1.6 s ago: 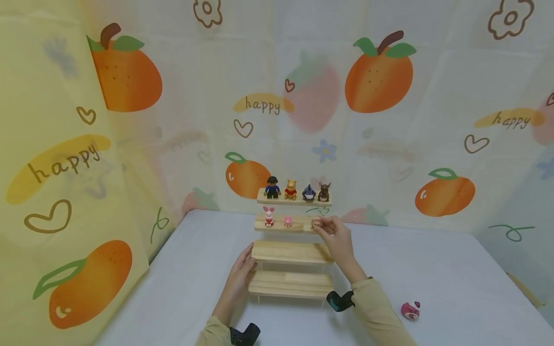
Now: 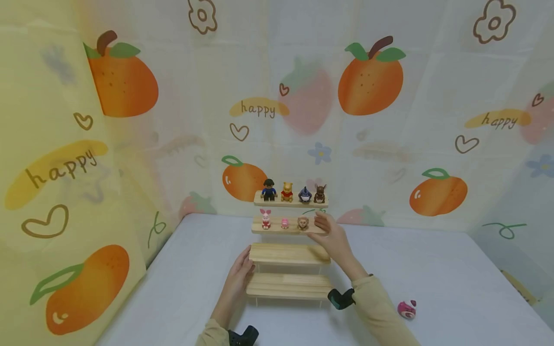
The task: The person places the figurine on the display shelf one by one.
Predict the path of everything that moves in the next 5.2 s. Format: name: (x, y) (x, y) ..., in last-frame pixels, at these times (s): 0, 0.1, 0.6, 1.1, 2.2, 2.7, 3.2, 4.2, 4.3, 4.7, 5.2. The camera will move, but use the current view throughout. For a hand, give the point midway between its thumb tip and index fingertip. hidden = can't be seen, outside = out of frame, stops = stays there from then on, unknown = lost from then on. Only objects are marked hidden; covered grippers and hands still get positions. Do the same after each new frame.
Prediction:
dark pink bear figurine: (406, 309) (406, 309) (406, 309) (406, 309) (407, 308) (405, 307) (404, 306) (381, 288) (378, 284) (365, 273) (359, 258)
right hand: (306, 223) (310, 224) (331, 227) (365, 241) (397, 290) (398, 299) (397, 300) (375, 281) (372, 277) (363, 267) (356, 253)

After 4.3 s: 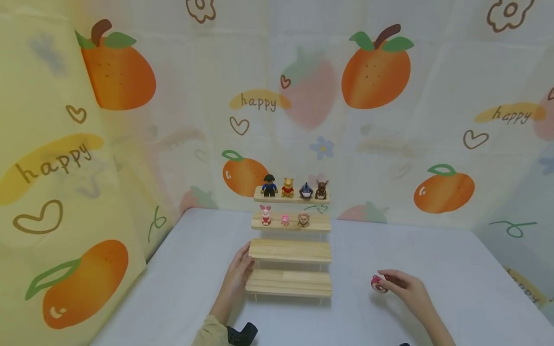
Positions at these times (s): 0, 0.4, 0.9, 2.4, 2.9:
dark pink bear figurine: (379, 284) (367, 272) (360, 257) (327, 223) (324, 223)
right hand: (374, 276) (364, 266) (358, 251) (325, 216) (323, 214)

